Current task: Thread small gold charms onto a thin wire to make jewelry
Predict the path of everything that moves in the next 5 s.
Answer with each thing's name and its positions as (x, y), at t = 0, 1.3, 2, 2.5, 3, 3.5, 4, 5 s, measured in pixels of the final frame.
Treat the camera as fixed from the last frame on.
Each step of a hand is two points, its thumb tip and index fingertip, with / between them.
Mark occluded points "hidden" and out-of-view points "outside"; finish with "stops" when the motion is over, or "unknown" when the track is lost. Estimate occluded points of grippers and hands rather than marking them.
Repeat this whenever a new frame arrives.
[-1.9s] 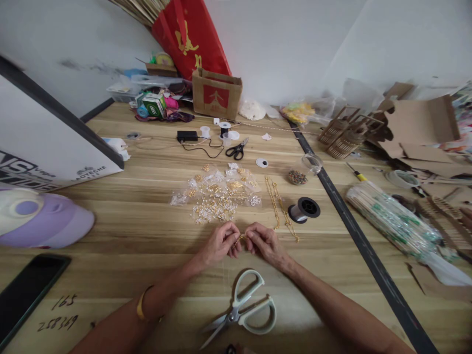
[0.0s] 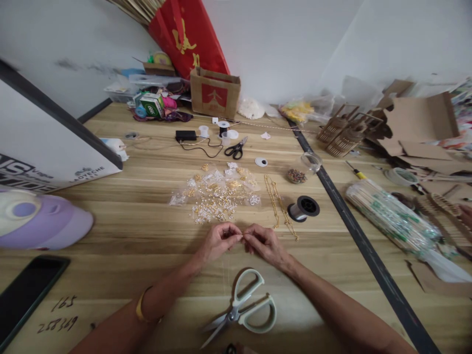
left hand: (244, 238)/(241, 239) (241, 248)/(243, 251) (240, 248)/(248, 227) (237, 243)/(246, 226) (238, 238)/(244, 225) (240, 238)/(244, 227) (247, 244)/(247, 241) (247, 247)/(245, 248)
right hand: (245, 237)/(244, 242) (241, 248)/(245, 248) (244, 244)/(247, 242) (245, 245)/(241, 241) (243, 245)/(242, 243) (245, 240)/(243, 245) (249, 237)/(248, 240) (250, 235)/(251, 242)

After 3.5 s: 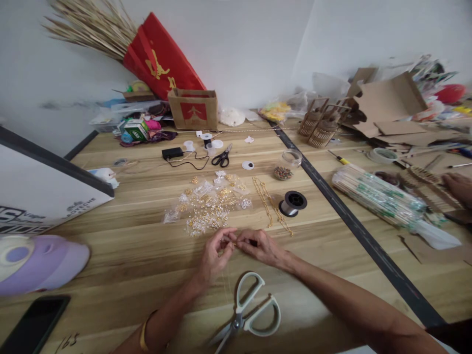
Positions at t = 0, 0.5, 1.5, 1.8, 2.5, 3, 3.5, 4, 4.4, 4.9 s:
thin wire with gold charms: (235, 244) (239, 245) (239, 247) (240, 248) (234, 253) (229, 255) (233, 252) stops
left hand: (233, 244)/(237, 232) (241, 249)/(241, 246) (241, 252)/(240, 254) (240, 249)/(240, 254) (236, 249)/(234, 254) (232, 247)/(231, 249) (233, 250)/(233, 253) (234, 252)/(233, 254) (234, 256)/(233, 259) (236, 258)/(236, 262)
right hand: (238, 246)/(238, 251) (239, 242)/(240, 245) (240, 240)/(244, 246) (240, 239)/(242, 245) (251, 222)/(250, 221) (250, 245)/(246, 232) (237, 247)/(237, 251) (239, 246)/(239, 251) (230, 249)/(237, 252) (230, 253)/(239, 253)

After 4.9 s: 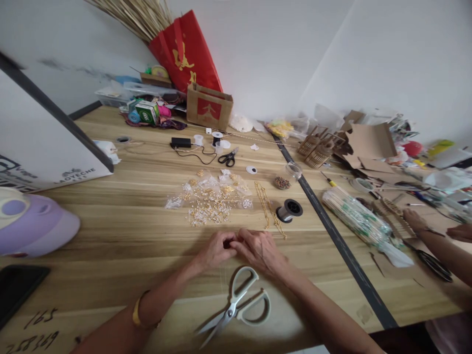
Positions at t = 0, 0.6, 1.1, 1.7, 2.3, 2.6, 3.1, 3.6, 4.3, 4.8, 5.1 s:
white-handled scissors: (238, 305) (238, 305) (238, 305) (238, 305) (238, 306) (241, 310) (272, 279) (266, 264) (253, 255) stops
left hand: (237, 250)/(237, 253) (242, 244)/(240, 247) (241, 243)/(239, 247) (240, 242)/(238, 246) (238, 237)/(234, 241) (236, 236)/(233, 239) (235, 234)/(234, 239) (235, 233)/(233, 238) (235, 236)/(235, 239) stops
right hand: (234, 243)/(240, 245) (241, 237)/(245, 247) (243, 234)/(248, 246) (243, 234)/(246, 244) (246, 311)/(224, 294) (247, 311)/(230, 306) (270, 287)/(258, 272) (257, 286)/(256, 260) (245, 268)/(244, 244) (248, 264)/(244, 245) (249, 264)/(244, 244)

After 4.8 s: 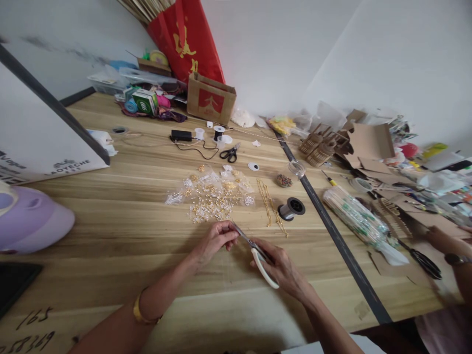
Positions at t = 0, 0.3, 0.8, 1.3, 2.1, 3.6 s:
white-handled scissors: (257, 252) (258, 252) (269, 268) (259, 275) stops
thin wire with gold charms: (237, 238) (238, 237) (236, 225) (242, 229) (240, 217) (227, 227)
left hand: (241, 235)/(240, 238) (241, 235)/(241, 238) (235, 225)/(238, 222) (242, 230)/(244, 224) (235, 218)/(233, 217) (201, 227)/(206, 228)
right hand: (252, 263)/(248, 243) (253, 263)/(248, 242) (274, 276)/(259, 260) (259, 255)/(251, 243) (252, 214)/(250, 222) (254, 226)/(250, 229)

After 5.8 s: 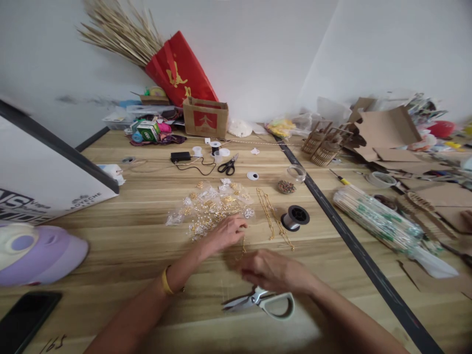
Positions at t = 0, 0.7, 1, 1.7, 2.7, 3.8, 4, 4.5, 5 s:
thin wire with gold charms: (243, 244) (241, 248) (239, 250) (234, 249) stops
left hand: (243, 232)/(246, 232) (236, 262)/(235, 268) (232, 264)/(231, 270) (222, 263)/(226, 260) (223, 267)/(228, 269) (223, 271)/(226, 273) (224, 272)/(224, 275) (208, 246)/(212, 248) (202, 229)/(212, 230)

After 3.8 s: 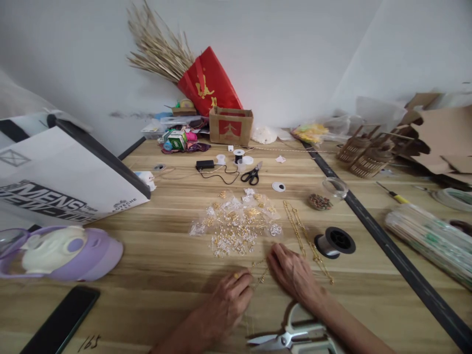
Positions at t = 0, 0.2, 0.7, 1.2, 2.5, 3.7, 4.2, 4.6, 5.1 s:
left hand: (248, 297)/(251, 301) (249, 299)/(249, 302) (233, 265)/(236, 269) (225, 244)/(236, 246) (222, 234)/(225, 231) stops
right hand: (273, 255)/(274, 261) (273, 255)/(273, 262) (269, 254)/(274, 261) (270, 252)/(273, 259) (270, 253)/(274, 260) (284, 242)/(278, 239) (273, 220)/(265, 214) (276, 213)/(268, 210) (276, 214)/(268, 212)

